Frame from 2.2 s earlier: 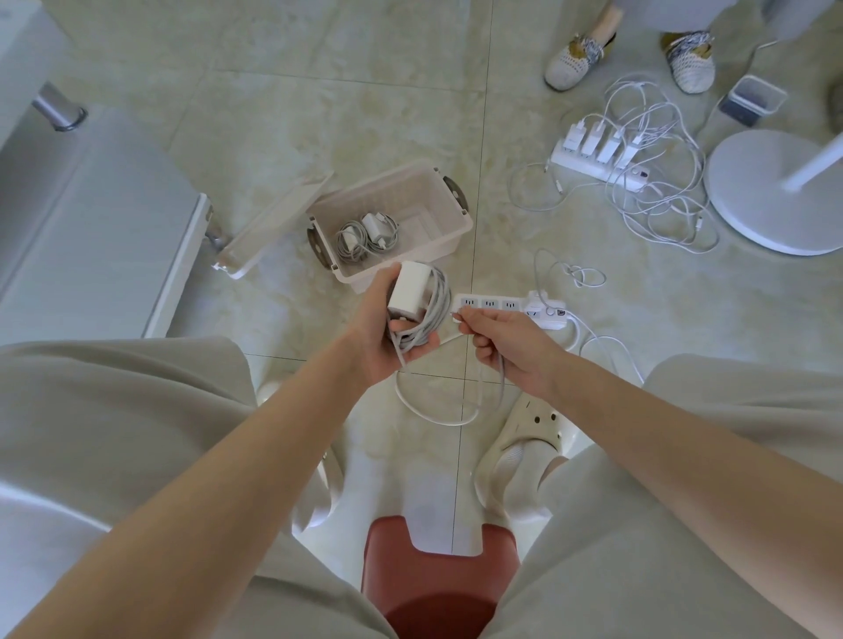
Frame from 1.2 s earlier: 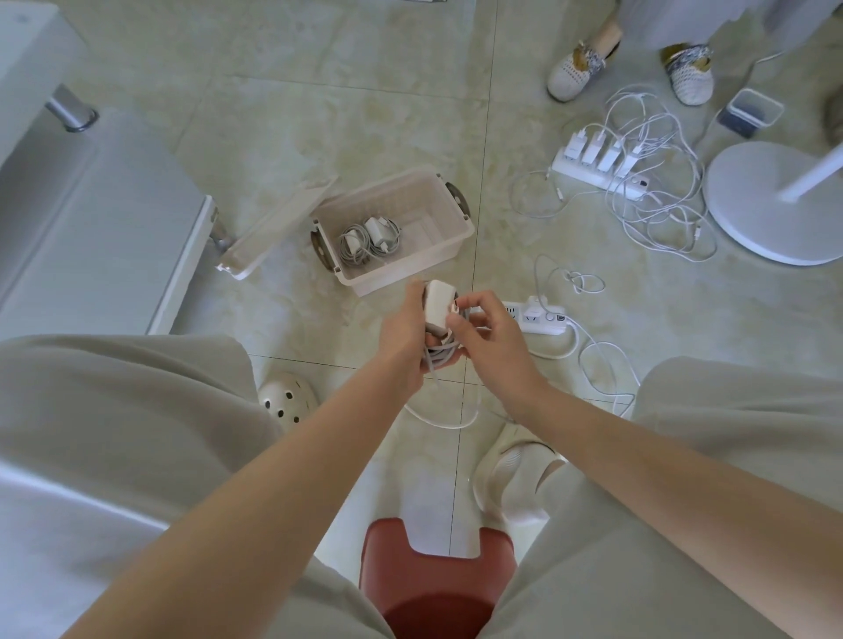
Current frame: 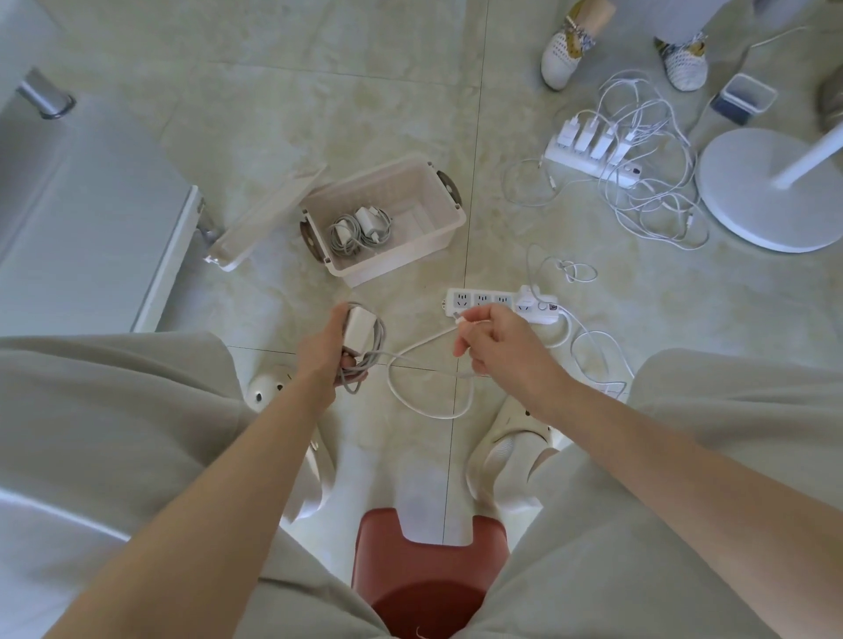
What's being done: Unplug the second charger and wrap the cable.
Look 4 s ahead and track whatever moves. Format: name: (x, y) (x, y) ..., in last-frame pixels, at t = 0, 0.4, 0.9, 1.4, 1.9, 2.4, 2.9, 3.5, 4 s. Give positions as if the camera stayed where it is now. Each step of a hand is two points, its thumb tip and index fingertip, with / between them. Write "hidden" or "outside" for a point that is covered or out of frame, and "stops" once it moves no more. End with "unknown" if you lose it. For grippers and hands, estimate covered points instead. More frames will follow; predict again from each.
white charger with coiled grey cable: (360, 336) (431, 328) (430, 329) (360, 345) (442, 305) (448, 324) (444, 320) (427, 304) (447, 324)
left hand: (355, 304)/(361, 335) (426, 288)/(445, 331) (443, 308)/(447, 323) (375, 328)/(360, 341) (449, 282)/(460, 298) (455, 295)/(468, 323) (457, 296)/(461, 318) (432, 275)/(433, 292) (448, 301)/(451, 313)
right hand: (458, 315)/(456, 317) (431, 325)/(434, 342) (436, 322)/(457, 349) (468, 349)/(467, 358) (476, 336)/(458, 333) (467, 339)/(449, 308) (453, 329)/(459, 313) (449, 359)/(444, 349) (475, 348)/(464, 326)

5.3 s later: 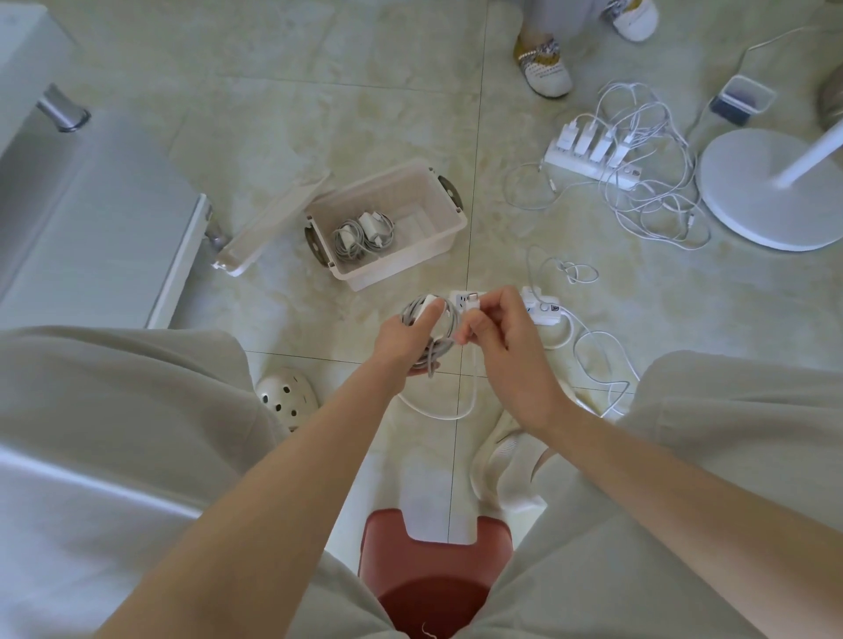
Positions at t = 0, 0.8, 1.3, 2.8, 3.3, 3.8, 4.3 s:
white charger with coiled grey cable: (432, 325) (464, 306) (457, 320) (449, 259) (449, 199) (416, 193) (411, 206)
left hand: (443, 299)/(441, 322) (472, 281)/(476, 294) (463, 289)/(472, 317) (428, 241)/(436, 256) (436, 187)/(436, 186) (406, 254)/(409, 239) (401, 238)/(405, 239)
right hand: (471, 311)/(473, 317) (484, 331)/(471, 325) (467, 328)/(462, 314) (432, 277)/(451, 254) (430, 211)/(439, 223) (407, 203)/(425, 193) (401, 217)/(424, 196)

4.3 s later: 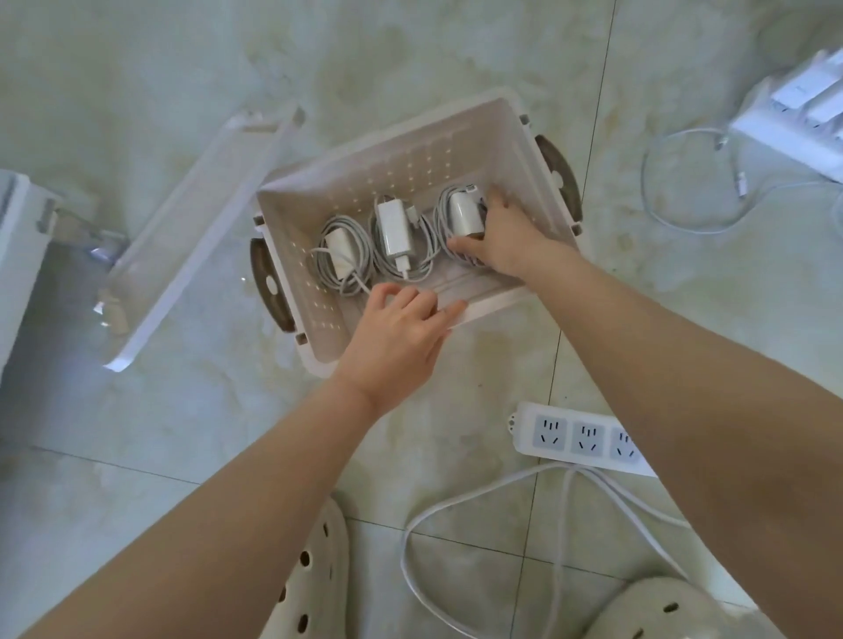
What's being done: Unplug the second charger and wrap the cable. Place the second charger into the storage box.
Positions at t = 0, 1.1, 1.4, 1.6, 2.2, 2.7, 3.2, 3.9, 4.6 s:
white charger with long cable: hidden hidden (738, 426) (751, 417) (800, 383) outside outside hidden hidden
left hand: (443, 317)/(451, 308) (618, 445)/(643, 413) (594, 430)/(608, 395) (627, 406)/(635, 367) (639, 402)/(634, 361) (742, 339)/(723, 368) outside unknown
right hand: (444, 240)/(489, 190) (707, 463)/(696, 462) (672, 438)/(677, 435) (681, 408)/(695, 412) (766, 379)/(768, 391) outside outside unknown

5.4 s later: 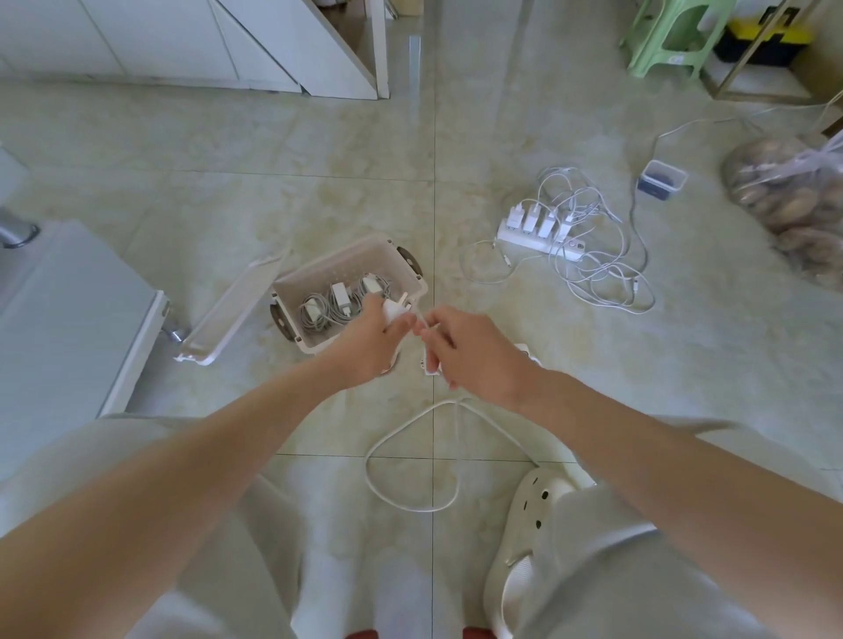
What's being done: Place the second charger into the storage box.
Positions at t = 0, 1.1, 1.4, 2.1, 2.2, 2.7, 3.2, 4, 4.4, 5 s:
white charger with long cable: (396, 312) (390, 352) (376, 357) (383, 308) (379, 295) (382, 355) (386, 345) (380, 320) (382, 310) (364, 341)
left hand: (411, 311)/(392, 317) (410, 328)/(400, 350) (394, 348)/(376, 362) (369, 285)/(398, 303) (367, 276)/(399, 288) (401, 324)/(394, 352) (392, 315)/(376, 345) (363, 286)/(393, 311) (381, 279)/(410, 296) (369, 313)/(347, 336)
right hand: (418, 323)/(417, 340) (440, 342)/(459, 362) (435, 336)/(469, 347) (377, 403)/(370, 395) (388, 421)/(376, 419) (427, 340)/(436, 352) (428, 322)/(445, 351) (373, 394)/(364, 394) (403, 375)/(413, 393) (409, 324)/(438, 343)

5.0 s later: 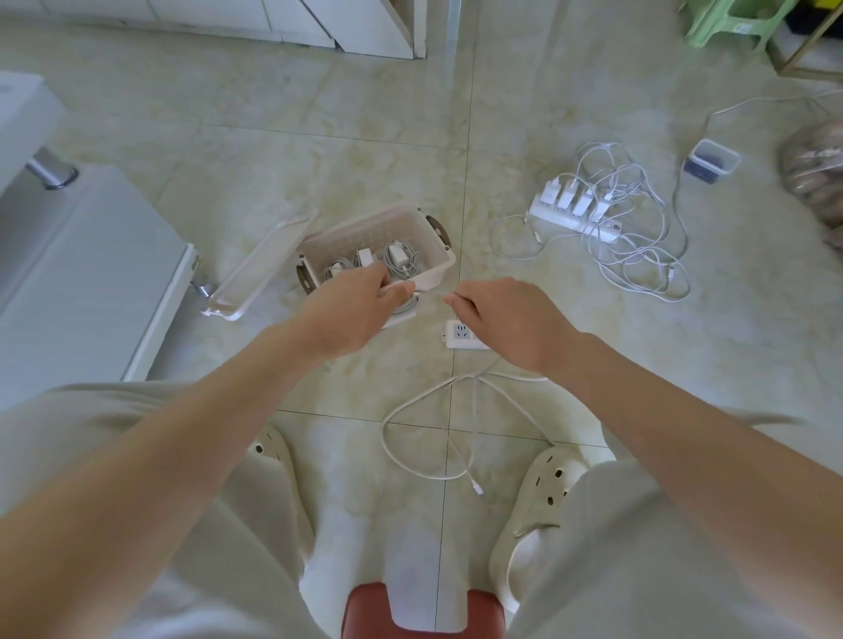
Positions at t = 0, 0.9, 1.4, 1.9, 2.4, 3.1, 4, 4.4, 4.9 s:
white charger with long cable: (399, 303) (420, 275) (409, 324) (392, 289) (412, 283) (398, 318) (408, 279) (429, 321) (404, 345)
left hand: (406, 275)/(382, 297) (416, 247)/(443, 267) (440, 295)/(416, 323) (402, 281)/(378, 284) (397, 252)/(425, 274) (425, 290)/(401, 315) (401, 261)/(422, 273) (440, 291)/(451, 321) (433, 328)/(396, 359)
right hand: (447, 289)/(474, 311) (411, 361)/(417, 382) (445, 324)/(451, 346) (442, 294)/(433, 317) (420, 374)/(398, 368) (486, 301)/(478, 316) (408, 364)/(393, 345) (425, 371)/(414, 375) (452, 347)/(447, 362)

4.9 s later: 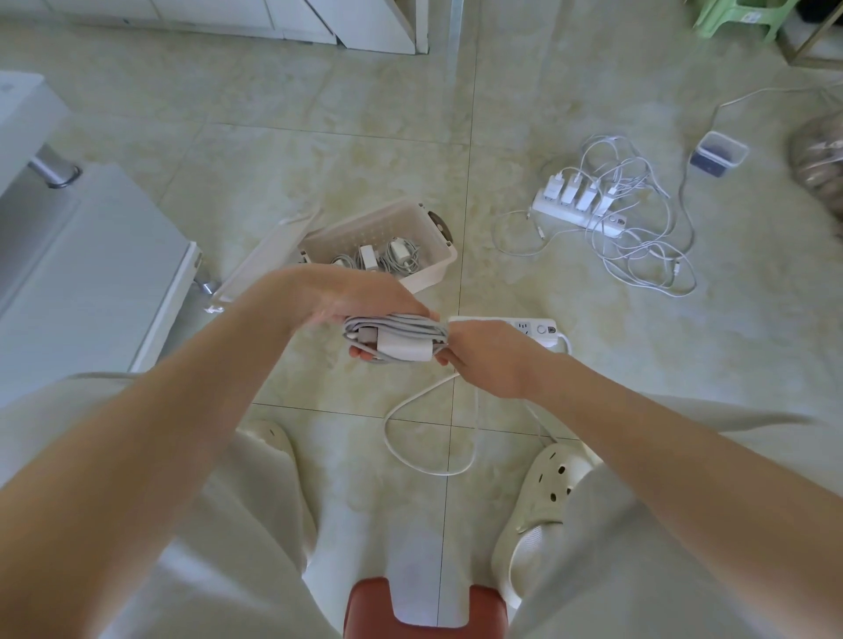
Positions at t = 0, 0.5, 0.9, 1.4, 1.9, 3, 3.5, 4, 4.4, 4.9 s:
white charger with long cable: (402, 340) (423, 318) (424, 321) (389, 293) (383, 293) (395, 329) (379, 277) (389, 273) (403, 281) (399, 280)
left hand: (431, 322)/(393, 353) (431, 305)/(399, 311) (416, 321)/(409, 311) (380, 286)/(380, 295) (376, 286)/(398, 276) (397, 298)/(391, 320) (385, 242)/(399, 259) (391, 245)/(407, 245) (413, 259)/(429, 271) (402, 250)/(429, 265)
right hand: (451, 342)/(446, 356) (454, 312)/(448, 333) (452, 316)/(445, 331) (419, 289)/(415, 306) (429, 363)/(414, 375) (431, 321)/(415, 324) (403, 337)/(403, 364) (446, 292)/(448, 296) (426, 331)/(414, 335) (435, 310)/(414, 297)

